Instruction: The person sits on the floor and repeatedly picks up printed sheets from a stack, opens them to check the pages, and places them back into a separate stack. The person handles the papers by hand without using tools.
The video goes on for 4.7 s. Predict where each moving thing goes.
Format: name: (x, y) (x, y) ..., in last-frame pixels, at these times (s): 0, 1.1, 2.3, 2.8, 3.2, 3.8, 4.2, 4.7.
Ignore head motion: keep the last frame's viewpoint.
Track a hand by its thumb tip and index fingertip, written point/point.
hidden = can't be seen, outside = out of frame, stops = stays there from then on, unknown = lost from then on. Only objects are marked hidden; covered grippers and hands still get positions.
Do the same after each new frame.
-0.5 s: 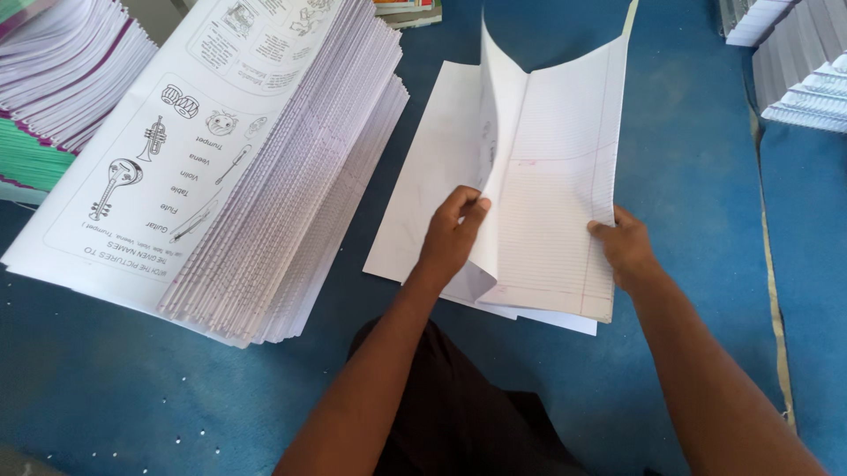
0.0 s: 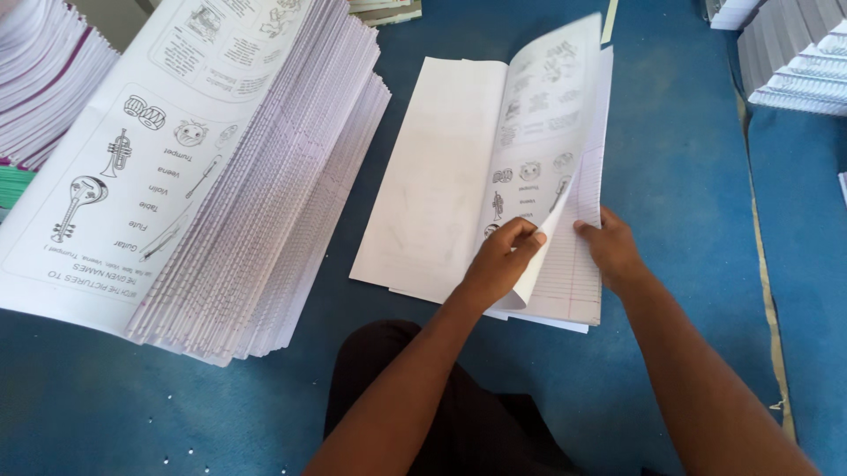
folded bundle of ruled sheets with illustrated outer page: (548, 182) (554, 188) (571, 203) (599, 210) (660, 166) (735, 161) (737, 168) (748, 167)
left hand: (543, 236)/(540, 243) (476, 231)/(476, 230) (512, 253)/(515, 259) (523, 246)/(530, 246) (574, 176)/(578, 176) (634, 175)/(642, 164) (631, 189)/(635, 178) (643, 211)/(644, 199)
right hand: (578, 222)/(577, 212) (584, 230)/(580, 220) (610, 243)/(605, 249) (650, 265)/(647, 243) (699, 259)/(689, 237) (782, 221)/(781, 199) (784, 222)/(790, 195) (774, 217)/(791, 188)

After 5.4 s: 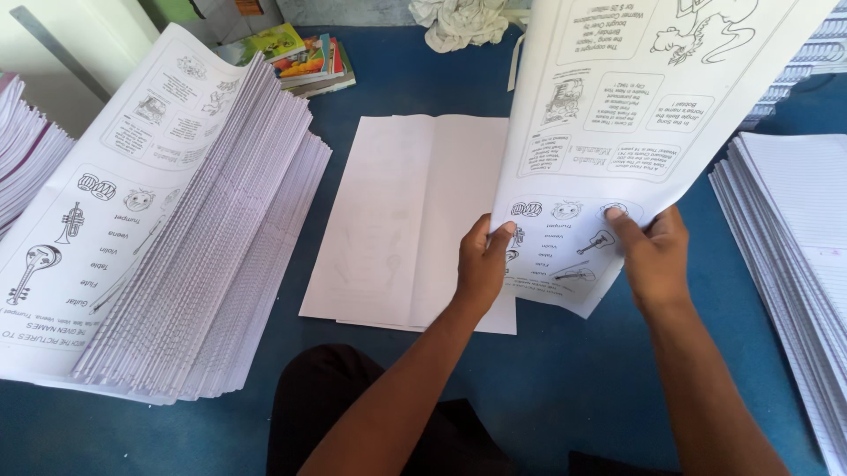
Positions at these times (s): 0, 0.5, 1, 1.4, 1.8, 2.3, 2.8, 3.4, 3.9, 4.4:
folded bundle of ruled sheets with illustrated outer page: (590, 169) (587, 170) (537, 139) (403, 128) (221, 138) (109, 168) (106, 187) (110, 185) (106, 184) (106, 179)
left hand: (511, 225)/(519, 227) (510, 219)/(518, 218) (466, 164)/(471, 165) (340, 138)/(345, 139) (157, 143)/(161, 147) (40, 176)/(36, 166) (45, 195)/(41, 189) (61, 192)/(46, 158) (90, 204)/(93, 169) (122, 222)/(137, 199)
right hand: (615, 213)/(625, 199) (623, 231)/(618, 228) (585, 207)/(581, 214) (449, 187)/(448, 200) (268, 185)/(271, 191) (135, 201)/(157, 201) (127, 210)/(159, 191) (139, 212)/(179, 198) (148, 207)/(199, 176) (175, 174)/(187, 154)

